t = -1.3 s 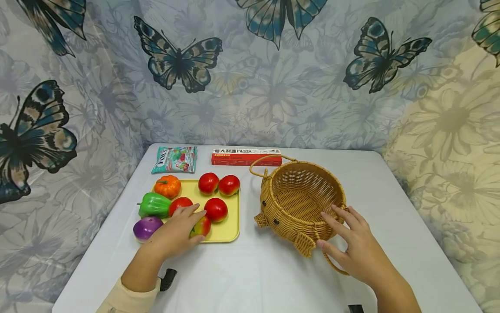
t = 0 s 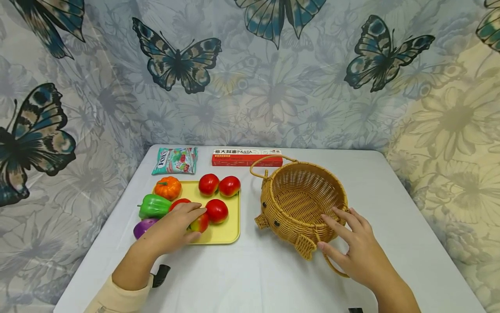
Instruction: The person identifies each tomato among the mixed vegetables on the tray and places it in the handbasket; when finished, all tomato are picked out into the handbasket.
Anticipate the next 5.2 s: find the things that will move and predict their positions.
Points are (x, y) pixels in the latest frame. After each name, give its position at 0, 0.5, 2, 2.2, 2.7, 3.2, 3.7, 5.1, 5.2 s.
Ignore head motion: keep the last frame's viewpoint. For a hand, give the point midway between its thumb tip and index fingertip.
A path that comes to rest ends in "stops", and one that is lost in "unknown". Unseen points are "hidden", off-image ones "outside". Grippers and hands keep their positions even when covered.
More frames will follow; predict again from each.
red and yellow tomato: (198, 222) (206, 207) (284, 184) (294, 188) (300, 195) (298, 202) (297, 215) stops
left hand: (210, 224) (218, 208) (294, 187) (304, 192) (311, 199) (311, 203) (303, 191) (250, 185) (250, 185)

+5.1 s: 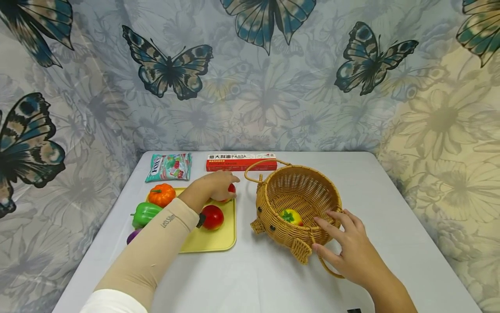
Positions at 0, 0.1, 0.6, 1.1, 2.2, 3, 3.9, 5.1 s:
red and yellow tomato: (227, 192) (227, 192) (228, 192) (228, 191) (236, 184) (257, 174) (290, 193) (287, 196)
left hand: (245, 190) (245, 190) (244, 193) (241, 194) (249, 187) (271, 178) (304, 198) (303, 201)

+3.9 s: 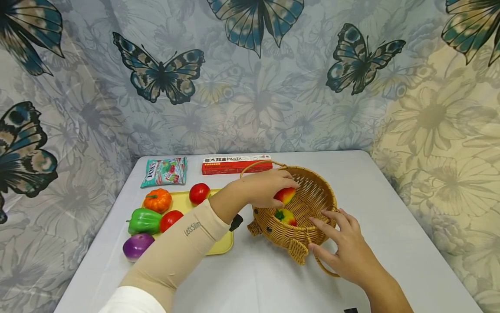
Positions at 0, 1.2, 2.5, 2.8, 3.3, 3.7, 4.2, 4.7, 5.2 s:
red and yellow tomato: (284, 194) (283, 197) (310, 206) stops
red and yellow tomato: (209, 221) (209, 221) (209, 221) (209, 221) (210, 221) (210, 222) (212, 218) (220, 211) (235, 202)
left hand: (299, 198) (298, 201) (245, 207) (235, 217) (225, 226) (222, 225) (224, 222) (233, 214) (248, 204)

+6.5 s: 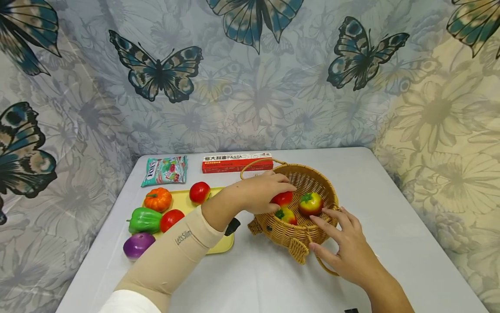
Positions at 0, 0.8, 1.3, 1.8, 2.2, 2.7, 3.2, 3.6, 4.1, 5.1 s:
red and yellow tomato: (281, 196) (278, 203) (276, 210) stops
red and yellow tomato: (200, 192) (200, 192) (200, 192) (200, 192) (201, 193) (201, 193) (200, 194) (200, 194) (202, 195) (222, 189)
left hand: (296, 200) (298, 203) (276, 194) (250, 192) (234, 192) (221, 194) (216, 196) (212, 196) (214, 196) (234, 190)

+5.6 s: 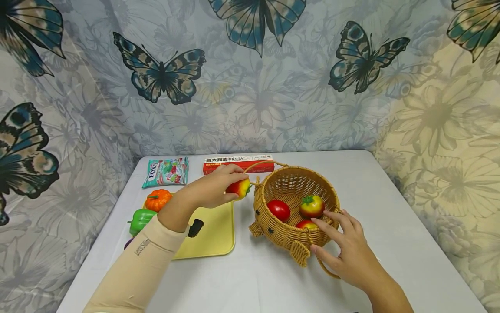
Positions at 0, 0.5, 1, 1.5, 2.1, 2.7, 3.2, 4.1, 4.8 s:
red and yellow tomato: (239, 187) (261, 183) (281, 192) (284, 200) (281, 209) stops
left hand: (251, 188) (273, 185) (294, 194) (299, 201) (281, 199) (241, 203) (211, 213) (193, 228) (196, 228)

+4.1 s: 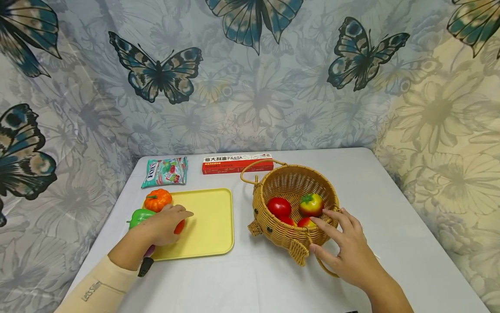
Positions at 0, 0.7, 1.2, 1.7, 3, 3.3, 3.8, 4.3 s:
red and yellow tomato: (174, 224) (180, 223) (196, 215) (213, 209) (267, 192) (280, 193) (289, 201) (286, 206)
left hand: (192, 227) (195, 228) (210, 219) (227, 213) (281, 196) (293, 197) (303, 206) (303, 207)

